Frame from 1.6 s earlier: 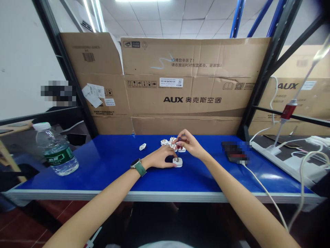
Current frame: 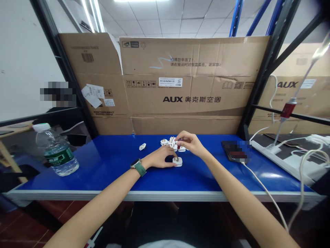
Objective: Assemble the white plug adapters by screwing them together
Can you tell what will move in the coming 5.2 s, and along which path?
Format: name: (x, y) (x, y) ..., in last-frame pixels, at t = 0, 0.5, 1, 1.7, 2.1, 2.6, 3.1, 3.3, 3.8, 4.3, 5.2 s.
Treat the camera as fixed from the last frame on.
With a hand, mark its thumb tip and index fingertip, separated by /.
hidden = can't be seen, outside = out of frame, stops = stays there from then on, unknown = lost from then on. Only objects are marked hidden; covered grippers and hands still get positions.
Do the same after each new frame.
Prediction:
small red-handled screwdriver: (178, 147) (178, 146) (179, 146) (181, 144) (180, 143) (184, 138) (185, 147) (185, 150) hidden hidden hidden
white three-pin plug: (177, 162) (177, 162) (177, 161) (177, 162) (176, 160) (176, 160) (176, 160) (176, 160) (173, 145) (172, 144) (154, 145)
left hand: (177, 166)/(177, 161) (177, 166)/(177, 160) (177, 166)/(177, 160) (177, 167)/(177, 160) (176, 154)/(175, 155) (172, 155)/(171, 157) (176, 166)/(180, 156) (175, 164)/(179, 159) (173, 151)/(173, 143) (173, 151)/(171, 143) (157, 148)/(154, 144)
right hand: (178, 142)/(176, 141) (177, 141)/(174, 135) (178, 140)/(174, 133) (181, 135)/(180, 133) (180, 135)/(180, 134) (184, 132)/(183, 131) (185, 149)/(182, 152) (186, 155)/(181, 158) (175, 151)/(174, 145) (176, 149)/(176, 143) (189, 153)/(190, 151)

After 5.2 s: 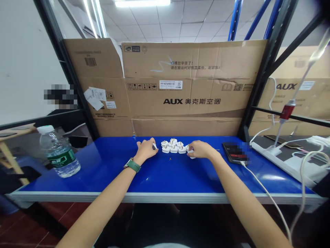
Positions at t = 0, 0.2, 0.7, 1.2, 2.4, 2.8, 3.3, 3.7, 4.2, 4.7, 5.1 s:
small red-handled screwdriver: hidden hidden (194, 145) (189, 140) (177, 148) (176, 150) (176, 150) (178, 148) (178, 147) stops
white three-pin plug: (166, 149) (166, 149) (166, 149) (164, 148) (176, 163) stops
white plug cover: (191, 154) (195, 157) (198, 154) stops
left hand: (157, 149)/(155, 146) (157, 150)/(155, 146) (159, 147)/(161, 143) (164, 150)/(165, 147) (176, 170)/(178, 160) stops
right hand: (190, 155)/(190, 152) (193, 157)/(191, 153) (193, 148)/(193, 148) (186, 140)/(186, 142) (178, 145)/(175, 142) (176, 148)/(171, 143) (176, 145)/(171, 142) (178, 142)/(172, 138) (176, 143)/(173, 139) (177, 144)/(175, 141) (181, 139)/(176, 136)

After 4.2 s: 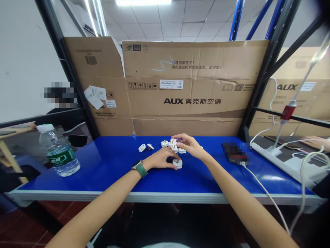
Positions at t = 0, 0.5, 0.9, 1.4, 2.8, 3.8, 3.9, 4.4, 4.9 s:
small red-handled screwdriver: (178, 147) (179, 147) (180, 146) (179, 146) (179, 147) (179, 148) (179, 147) (181, 142) (189, 138)
left hand: (178, 171)/(181, 162) (178, 170)/(180, 161) (178, 171)/(180, 161) (178, 171)/(180, 161) (178, 171)/(181, 162) (178, 171)/(180, 162) (178, 171)/(180, 162) (179, 166)/(180, 157) (173, 156)/(172, 157)
right hand: (177, 143)/(173, 139) (177, 144)/(175, 141) (181, 139)/(177, 136) (180, 142)/(176, 139) (178, 145)/(175, 140) (179, 142)/(178, 141) (180, 142)/(179, 140) (183, 138)/(182, 136) (188, 132)/(187, 128)

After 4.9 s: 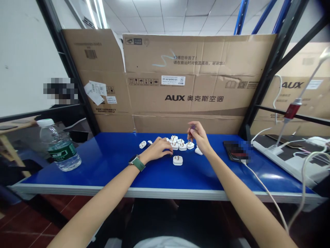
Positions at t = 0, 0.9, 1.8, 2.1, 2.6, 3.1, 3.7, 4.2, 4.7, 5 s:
small red-handled screwdriver: (190, 135) (183, 154) hidden hidden (191, 148) (189, 146) (187, 144) (187, 144) (180, 156) (177, 154)
white three-pin plug: (178, 161) (178, 161) (174, 144) (168, 142) (158, 145) (156, 145) (152, 144) stops
white plug cover: hidden hidden hidden (178, 142) (193, 156) (197, 155) stops
left hand: (173, 153)/(172, 154) (173, 147)/(174, 148) (176, 151)/(176, 141) (171, 146)/(170, 140) (161, 149)/(159, 146) (166, 147)/(170, 141) (174, 162)/(173, 154) (172, 149)/(176, 145) stops
right hand: (189, 129)/(188, 125) (181, 167)/(179, 158) (174, 149)/(175, 142) (178, 145)/(178, 137) (187, 155)/(189, 154) (190, 143)/(186, 141) (185, 146)/(182, 147) (185, 145)/(181, 144) (177, 163)/(176, 163) (174, 159)/(174, 159)

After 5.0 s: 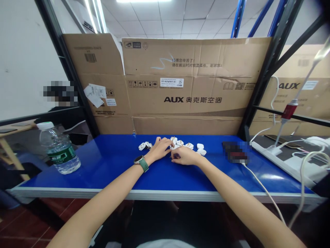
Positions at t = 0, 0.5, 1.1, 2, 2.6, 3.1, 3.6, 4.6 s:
small red-handled screwdriver: (177, 156) (179, 150) (181, 145) (179, 148) stops
white three-pin plug: (173, 146) (171, 141) (180, 161) stops
left hand: (172, 149)/(173, 147) (169, 143)/(169, 140) (179, 168)/(180, 157) (179, 168)/(181, 161) stops
right hand: (174, 161)/(174, 160) (177, 153)/(176, 153) (185, 133)/(185, 134) (176, 143)/(174, 144) (178, 142)/(176, 142) (178, 141)/(174, 136) (178, 140)/(173, 135) (178, 142)/(174, 139)

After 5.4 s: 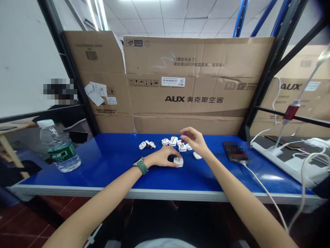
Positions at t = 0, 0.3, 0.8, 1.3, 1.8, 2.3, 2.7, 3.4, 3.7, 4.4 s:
small red-handled screwdriver: (181, 143) (183, 141) (183, 140) (187, 137) (185, 144) (183, 150) (183, 153) hidden hidden hidden
white three-pin plug: (178, 162) (178, 162) (178, 162) (178, 162) (178, 162) (178, 162) (178, 162) (177, 148) (176, 144) (173, 142)
left hand: (180, 168)/(182, 159) (179, 153)/(179, 153) (178, 155)/(177, 154) (176, 154)/(174, 154) (175, 156)/(175, 157) (173, 153)/(174, 156) (169, 154)/(174, 158) (177, 155)/(178, 143) (176, 151)/(176, 140) (175, 148)/(174, 141)
right hand: (181, 137)/(181, 133) (183, 134)/(184, 132) (183, 135)/(183, 132) (188, 131)/(186, 129) (185, 142)/(179, 145) (178, 159)/(179, 154) (180, 165)/(178, 158) (180, 153)/(177, 147) (176, 148)/(175, 141) (177, 142)/(176, 137)

